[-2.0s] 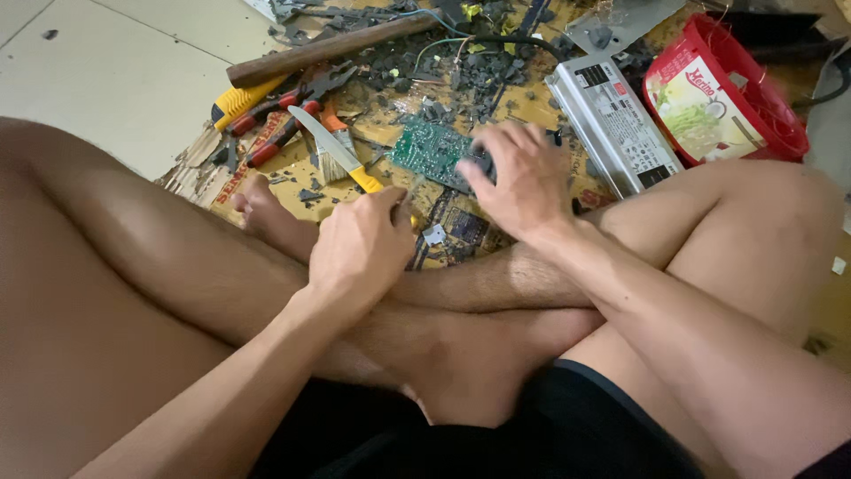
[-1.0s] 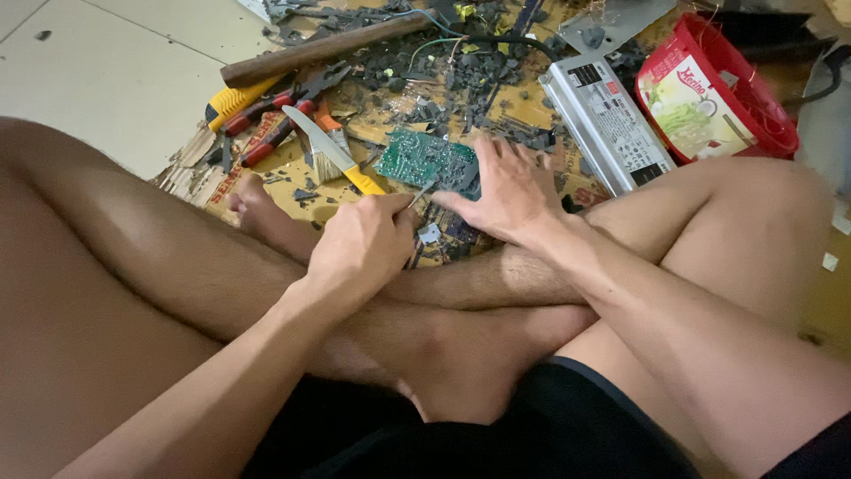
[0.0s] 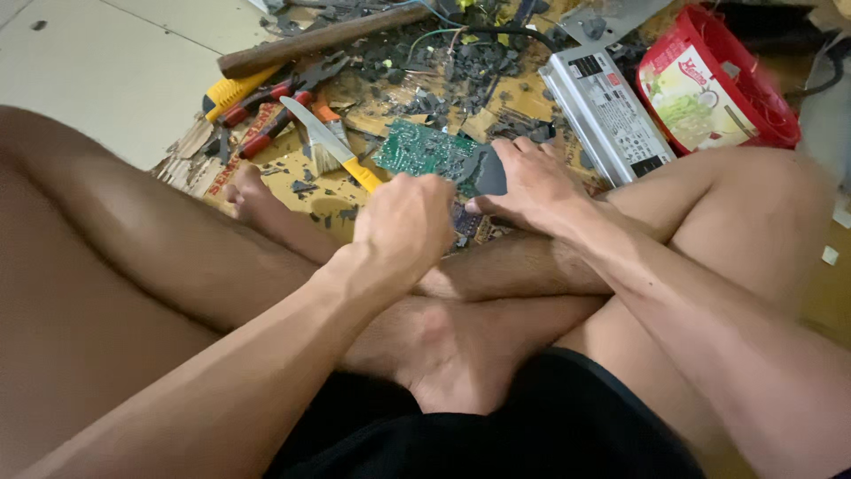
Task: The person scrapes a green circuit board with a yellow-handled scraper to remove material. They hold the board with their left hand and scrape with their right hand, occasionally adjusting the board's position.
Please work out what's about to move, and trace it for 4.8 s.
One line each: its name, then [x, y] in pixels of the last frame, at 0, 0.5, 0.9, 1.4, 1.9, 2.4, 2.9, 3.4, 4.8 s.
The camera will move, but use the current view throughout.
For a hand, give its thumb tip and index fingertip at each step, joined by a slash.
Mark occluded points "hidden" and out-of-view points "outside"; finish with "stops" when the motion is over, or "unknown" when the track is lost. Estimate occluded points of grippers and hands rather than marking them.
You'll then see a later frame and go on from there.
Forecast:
green circuit board with gray coating: [456, 161] [462, 150] [461, 149] [467, 144] [464, 148] [478, 153] [471, 142] [473, 146] [469, 138]
screwdriver with amber handle: [433, 190] [451, 183] [449, 181] [447, 179] [444, 178] hidden hidden hidden hidden
left hand: [433, 211]/[437, 215] [453, 188]/[464, 200] [459, 180]/[464, 179] [460, 174]/[470, 182] [452, 183]/[462, 186] [468, 175]/[457, 177] [479, 175]/[467, 187] [461, 180]/[462, 194] [476, 152]/[466, 164]
right hand: [470, 204]/[495, 143] [470, 194]/[499, 145] [474, 192]/[502, 144] [476, 178]/[505, 138] [457, 184]/[501, 139] [472, 195]/[503, 153] [477, 182]/[509, 148] [453, 178]/[503, 151] [467, 166]/[503, 152]

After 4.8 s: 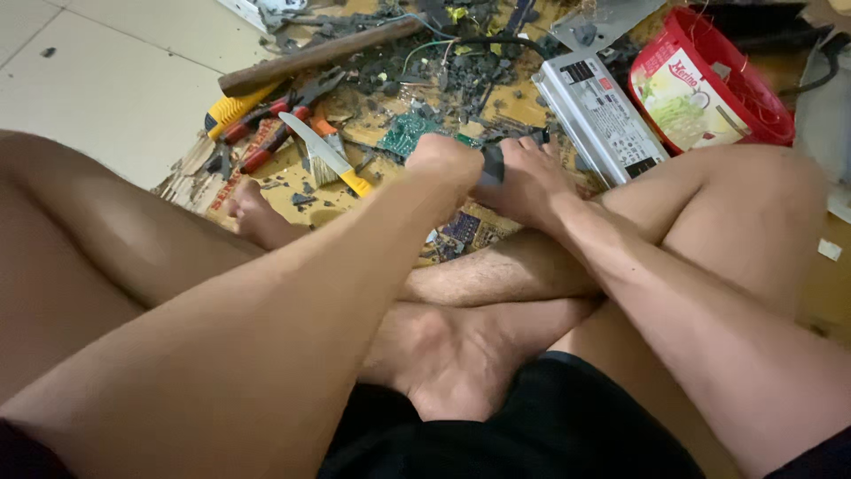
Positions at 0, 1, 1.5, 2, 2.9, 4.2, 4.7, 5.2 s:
green circuit board with gray coating: [463, 146] [460, 166] [480, 166] [472, 156] [486, 161] [477, 168] [471, 149] [482, 155]
left hand: [471, 160]/[462, 172] [449, 191]/[452, 195] [471, 190]/[461, 201] [486, 200]/[481, 187] [465, 150]/[464, 163] [458, 163]/[472, 172] [464, 182]/[464, 186] [462, 185]/[456, 188]
right hand: [462, 174]/[498, 159] [503, 137]/[510, 142] [488, 219]/[512, 164] [517, 194]/[516, 160] [480, 171]/[502, 152] [474, 200]/[501, 168] [473, 191]/[496, 161] [470, 195]/[503, 158]

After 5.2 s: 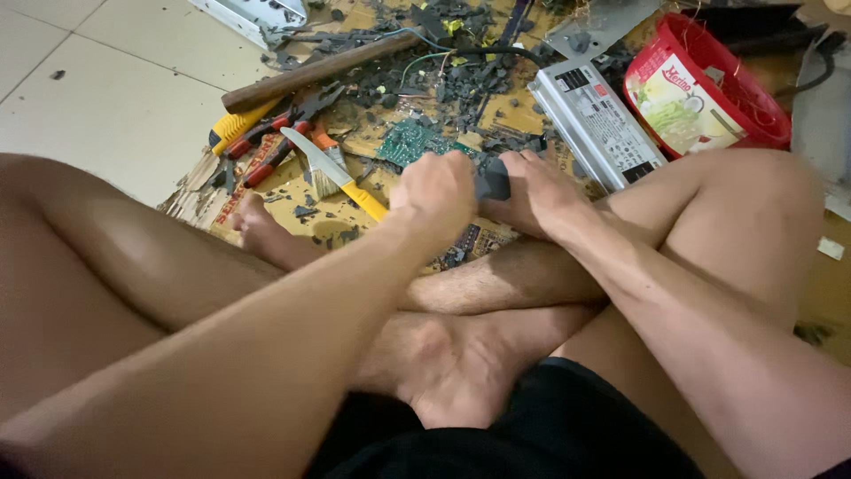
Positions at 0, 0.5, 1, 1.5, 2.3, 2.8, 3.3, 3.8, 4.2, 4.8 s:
green circuit board with gray coating: [475, 165] [468, 162] [461, 163] [466, 160] [502, 171] [465, 172] [465, 171] [463, 164] [465, 165] [469, 160]
left hand: [457, 194]/[451, 197] [470, 194]/[465, 211] [479, 214]/[489, 209] [488, 196]/[486, 204] [490, 160]/[476, 175] [486, 223]/[474, 225] [475, 221]/[486, 218] [479, 215]/[480, 218] [488, 222]/[488, 226] [499, 192]/[496, 200]
right hand: [464, 204]/[497, 166] [471, 211]/[513, 168] [508, 210]/[511, 176] [496, 192]/[517, 174] [480, 196]/[513, 183] [503, 198]/[513, 186] [505, 218]/[526, 185] [483, 224]/[515, 189] [497, 227]/[522, 188] [514, 203]/[513, 197]

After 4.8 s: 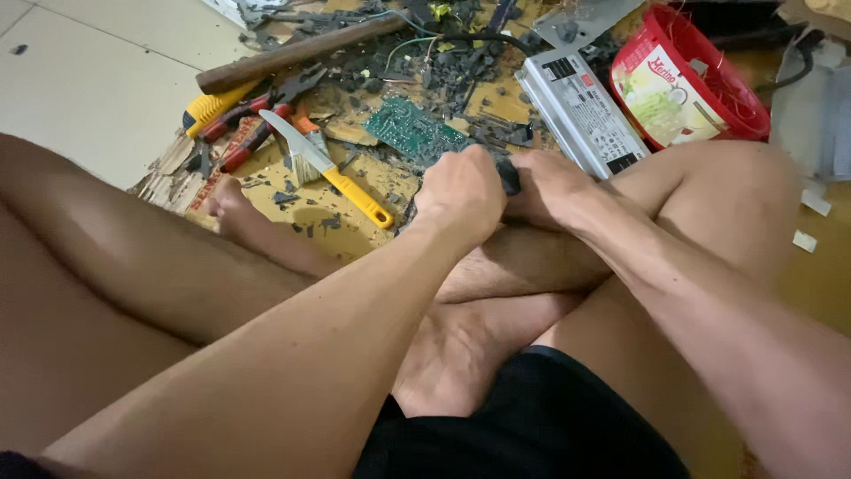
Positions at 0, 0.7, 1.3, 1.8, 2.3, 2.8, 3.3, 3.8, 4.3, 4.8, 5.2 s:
green circuit board with gray coating: [452, 146] [454, 154] [456, 150] [454, 146] [450, 149] [461, 152] [457, 155] [442, 152] [438, 150] [431, 161] [432, 165]
yellow-handled scraper knife: [326, 168] [326, 168] [326, 168] [326, 168] [326, 168] [326, 168] [326, 168] [326, 168] [326, 168] [326, 168] [298, 168]
screwdriver with amber handle: hidden hidden hidden hidden hidden hidden hidden hidden [419, 177] [334, 170] [260, 164]
left hand: [481, 179]/[479, 188] [454, 180]/[460, 193] [456, 187]/[459, 203] [461, 191]/[465, 200] [451, 189]/[455, 204] [462, 183]/[456, 195] [470, 193]/[472, 193] [447, 195]/[449, 206] [429, 183]/[444, 187] [293, 146]/[288, 167] [305, 169]/[290, 154]
right hand: [496, 191]/[496, 185] [488, 156]/[496, 160] [470, 192]/[494, 179] [458, 208]/[495, 173] [460, 206]/[489, 171] [465, 200]/[497, 183] [493, 200]/[493, 162] [458, 211]/[492, 171] [453, 189]/[487, 150] [468, 205]/[463, 141] [445, 212]/[452, 132]

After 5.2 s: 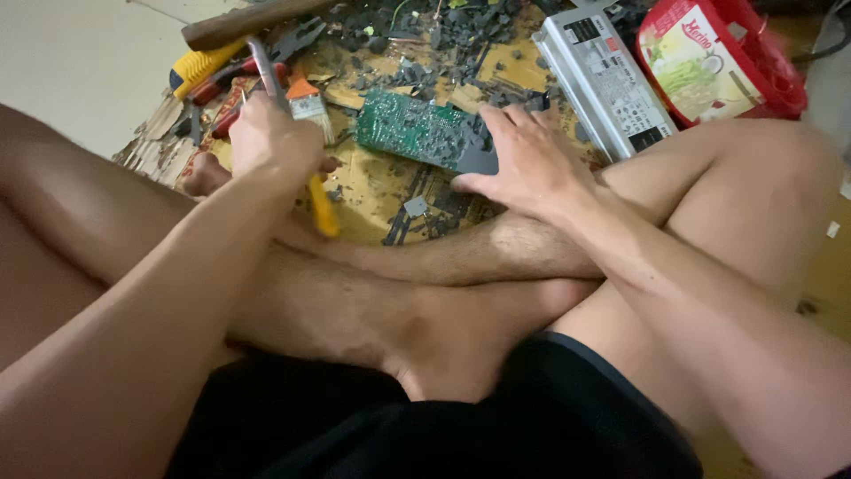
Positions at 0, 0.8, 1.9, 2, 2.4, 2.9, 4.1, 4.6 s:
green circuit board with gray coating: [441, 136] [430, 157] [429, 160] [427, 160] [433, 158] [433, 159] [433, 149] [425, 151]
yellow-handled scraper knife: [295, 136] [286, 153] [317, 155] [315, 156] [289, 122] [293, 118] [329, 222] [316, 198]
left hand: [303, 137]/[286, 119] [367, 147]/[346, 169] [416, 153]/[362, 166] [418, 148]/[363, 172] [415, 159]/[359, 158] [403, 155]/[375, 152] [390, 187]/[382, 202] [411, 160]/[398, 176]
right hand: [454, 188]/[464, 100] [431, 192]/[446, 124] [427, 195]/[442, 127] [428, 190]/[441, 130] [429, 194]/[443, 126] [429, 195]/[444, 127] [426, 193]/[463, 131] [424, 192]/[462, 135]

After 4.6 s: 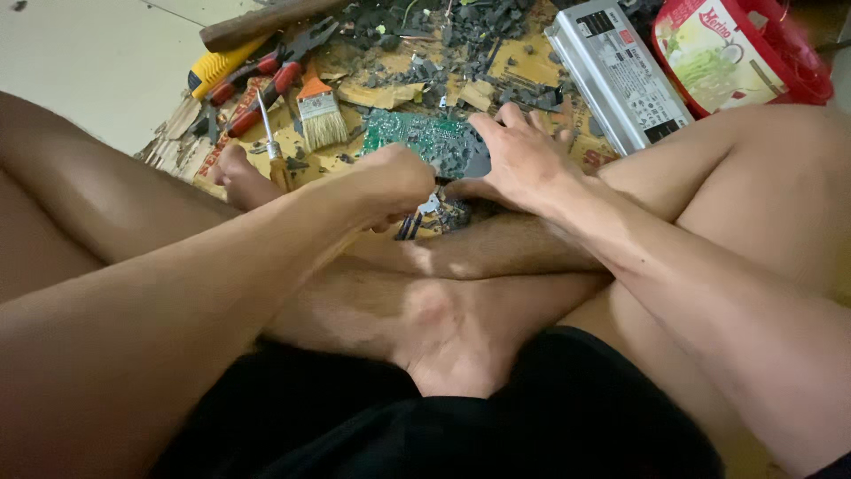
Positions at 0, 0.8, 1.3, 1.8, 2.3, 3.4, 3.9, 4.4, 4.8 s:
green circuit board with gray coating: [439, 145] [445, 146] [447, 144] [452, 120] [450, 120] [450, 117] [447, 118] [448, 118] [456, 125]
yellow-handled scraper knife: [327, 187] [309, 148] [306, 152] [325, 181] [331, 186] [331, 182] [347, 198] [363, 212] [339, 196]
left hand: [424, 154]/[412, 170] [410, 158]/[380, 174] [387, 173]/[368, 185] [412, 162]/[387, 185] [402, 150]/[394, 174] [396, 154]/[384, 174] [418, 157]/[406, 180] [431, 149]/[420, 176] [409, 129]/[395, 154]
right hand: [438, 185]/[476, 128] [442, 187]/[472, 123] [444, 188]/[473, 117] [447, 163]/[495, 107] [443, 164]/[484, 101] [441, 159]/[494, 106] [441, 158]/[494, 104] [449, 156]/[495, 104] [449, 168]/[484, 102]

